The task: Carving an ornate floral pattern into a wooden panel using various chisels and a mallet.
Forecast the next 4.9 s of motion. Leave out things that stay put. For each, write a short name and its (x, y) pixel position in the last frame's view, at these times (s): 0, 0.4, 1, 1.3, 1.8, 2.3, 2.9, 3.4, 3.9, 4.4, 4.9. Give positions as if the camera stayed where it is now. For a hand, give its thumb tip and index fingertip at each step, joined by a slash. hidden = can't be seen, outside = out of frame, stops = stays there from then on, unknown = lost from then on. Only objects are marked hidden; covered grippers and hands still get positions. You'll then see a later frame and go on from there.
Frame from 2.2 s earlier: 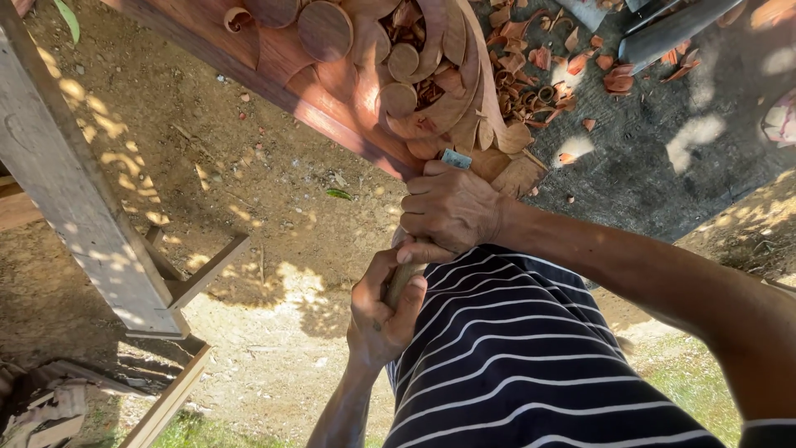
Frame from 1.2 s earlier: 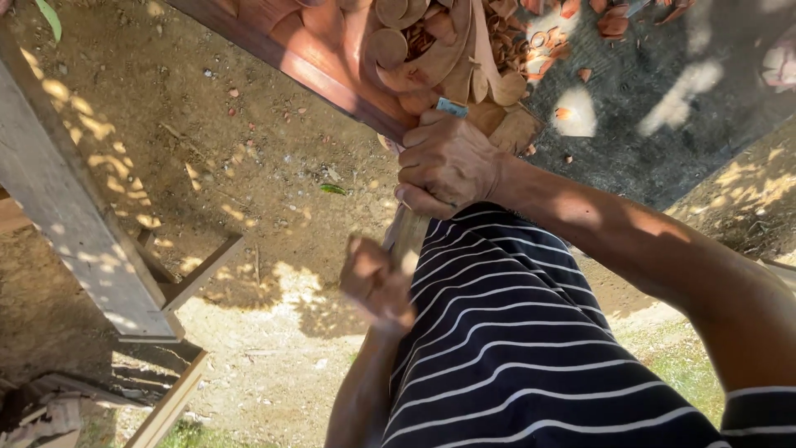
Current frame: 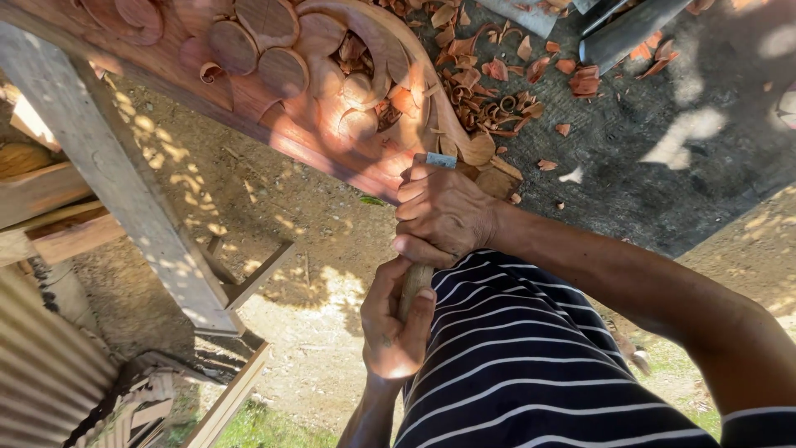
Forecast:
wide chisel with wooden handle: (425, 236) (427, 237) (436, 221) (430, 237) (429, 225) (331, 268) (356, 251) (415, 246) (423, 243) (376, 222) (407, 150)
left hand: (422, 289)/(419, 263) (421, 291)/(419, 262) (433, 273)/(426, 237) (420, 287)/(420, 261) (426, 280)/(421, 249) (345, 317)/(322, 282) (348, 293)/(334, 264) (404, 284)/(411, 271) (413, 279)/(420, 265) (355, 252)/(368, 222) (378, 168)/(377, 151)
right hand: (400, 247)/(427, 236) (403, 238)/(442, 233) (408, 230)/(444, 228) (402, 240)/(435, 230) (402, 231)/(438, 229) (483, 195)/(448, 165) (433, 302)/(441, 285) (390, 268)/(417, 241) (394, 257)/(421, 238) (365, 274)/(378, 204) (366, 187)/(408, 139)

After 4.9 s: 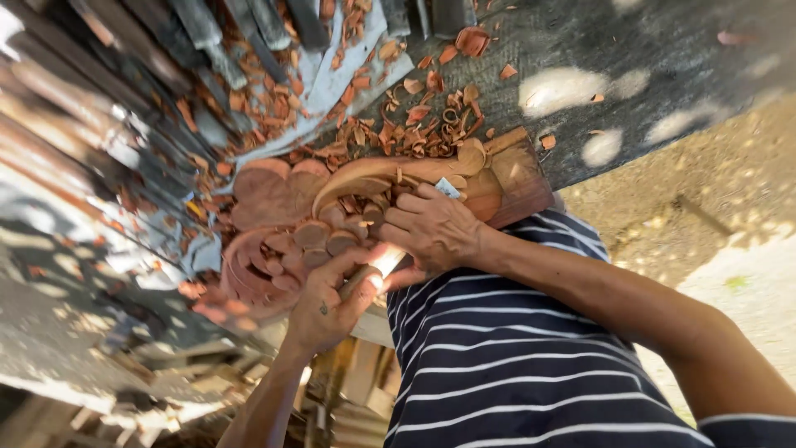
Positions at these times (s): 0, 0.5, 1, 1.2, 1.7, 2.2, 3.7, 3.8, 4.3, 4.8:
wide chisel with wooden handle: (396, 244) (395, 248) (395, 247) (396, 240) (397, 240) (385, 277) (321, 285) (376, 294) (385, 295) (391, 295)
left hand: (374, 280)/(380, 258) (378, 273)/(382, 245) (378, 274)/(383, 248) (378, 260)/(383, 236) (378, 263)/(387, 237) (357, 307)/(372, 279) (319, 326)/(310, 285) (372, 330)/(365, 296) (391, 333)/(383, 302) (392, 329)/(400, 315)
right hand: (387, 289)/(392, 235) (382, 290)/(398, 239) (380, 287)/(397, 238) (377, 274)/(403, 233) (378, 277)/(401, 231) (379, 321)/(378, 248) (421, 291)/(420, 259) (396, 347)/(379, 308) (390, 329)/(387, 293) (378, 309)/(393, 290)

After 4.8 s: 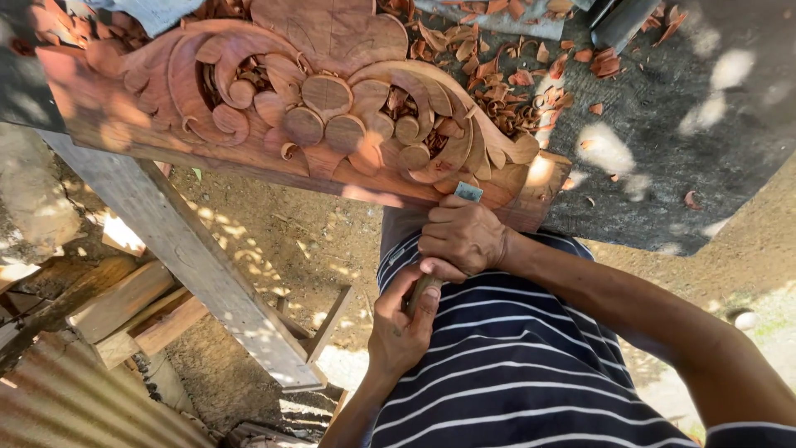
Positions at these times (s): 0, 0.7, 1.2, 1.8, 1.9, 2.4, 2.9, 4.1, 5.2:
wide chisel with wooden handle: (440, 255) (441, 245) (444, 231) (438, 239) (437, 247) (442, 248) (444, 237) (450, 219) (441, 217)
left hand: (435, 291)/(434, 280) (438, 278)/(440, 266) (439, 267)/(441, 260) (431, 274)/(437, 260) (426, 287)/(429, 267) (435, 281)/(436, 270) (439, 272)/(441, 265) (453, 254)/(455, 248) (440, 257)/(443, 244)
right hand: (422, 264)/(439, 252) (426, 251)/(438, 244) (428, 243)/(437, 234) (425, 253)/(425, 242) (417, 262)/(425, 248) (421, 258)/(440, 244) (430, 244)/(440, 234) (430, 224)/(452, 223) (419, 226)/(442, 220)

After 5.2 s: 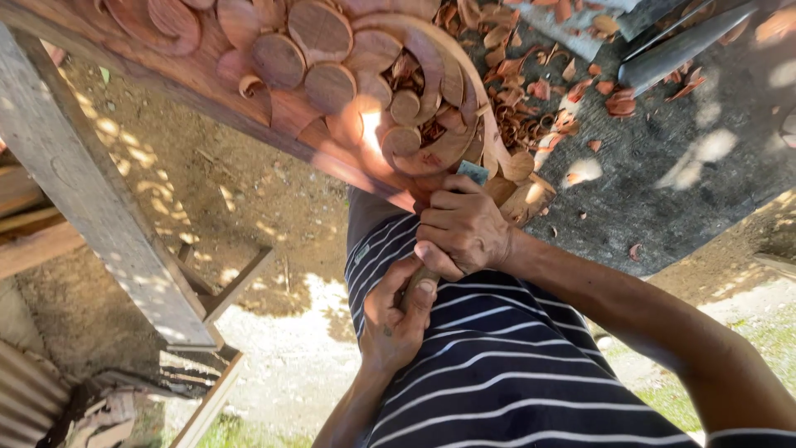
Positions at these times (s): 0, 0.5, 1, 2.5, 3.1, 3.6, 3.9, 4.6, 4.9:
wide chisel with wooden handle: (439, 239) (440, 242) (443, 221) (437, 213) (441, 210) (429, 215) (410, 240) (423, 233) (425, 225)
left hand: (428, 283)/(431, 267) (433, 283)/(433, 270) (431, 261)/(439, 246) (424, 246)/(435, 230) (424, 253)/(434, 246) (414, 255)/(422, 240) (393, 275)/(398, 249) (406, 268)/(412, 259) (410, 258)/(414, 252)
right hand: (415, 245)/(438, 241) (421, 248)/(444, 245) (425, 226)/(440, 223) (420, 217)/(429, 213) (422, 220)/(432, 212) (409, 242)/(412, 214) (404, 275)/(398, 232) (408, 233)/(416, 229) (409, 226)/(418, 226)

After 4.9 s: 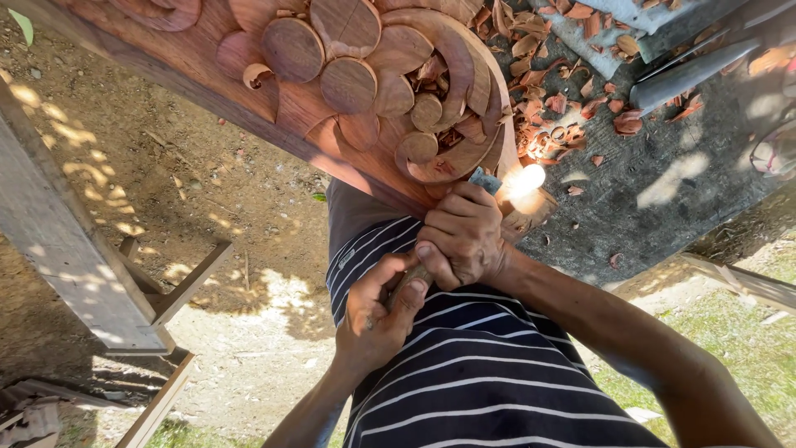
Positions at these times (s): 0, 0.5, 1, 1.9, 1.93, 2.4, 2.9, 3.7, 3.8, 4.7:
wide chisel with wooden handle: (438, 244) (445, 231) (436, 251) (452, 214) (455, 210) (212, 222) (429, 284) (438, 278) (439, 271) (445, 262)
left hand: (422, 281)/(423, 272) (422, 271)/(427, 250) (422, 289)/(425, 267) (429, 258)/(433, 249) (430, 259)/(435, 248) (215, 292)/(193, 241) (411, 335)/(414, 290) (420, 321)/(424, 285) (422, 316)/(423, 287) (418, 295)/(430, 262)
right hand: (422, 246)/(429, 244) (424, 242)/(426, 231) (409, 273)/(429, 249) (432, 229)/(438, 219) (432, 230)/(434, 217) (535, 173)/(531, 157) (414, 306)/(416, 266) (423, 279)/(439, 270) (427, 273)/(442, 268) (430, 263)/(440, 251)

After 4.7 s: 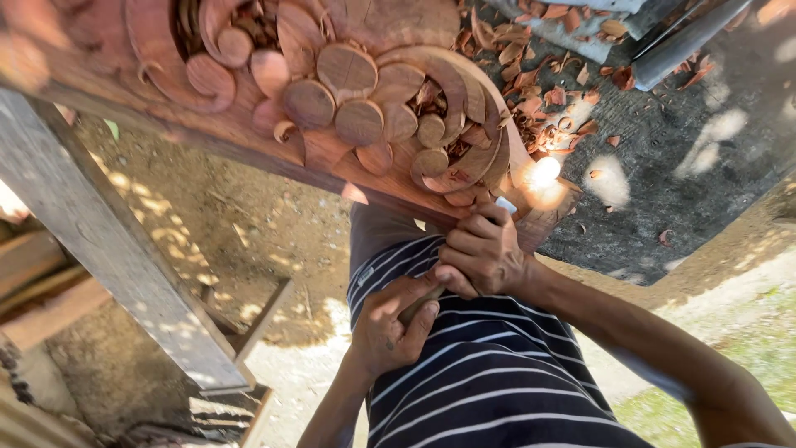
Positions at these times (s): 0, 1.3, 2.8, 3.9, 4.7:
wide chisel with wooden handle: (453, 266) (607, 214) (662, 165) (665, 175) (656, 183)
left hand: (432, 298)/(438, 268) (589, 215)/(643, 204) (690, 170)/(702, 169) (683, 173)/(712, 175) (680, 174)/(694, 180)
right hand: (438, 269)/(450, 258) (586, 233)/(610, 183) (634, 162)/(654, 139) (638, 166)/(662, 152) (638, 179)/(657, 160)

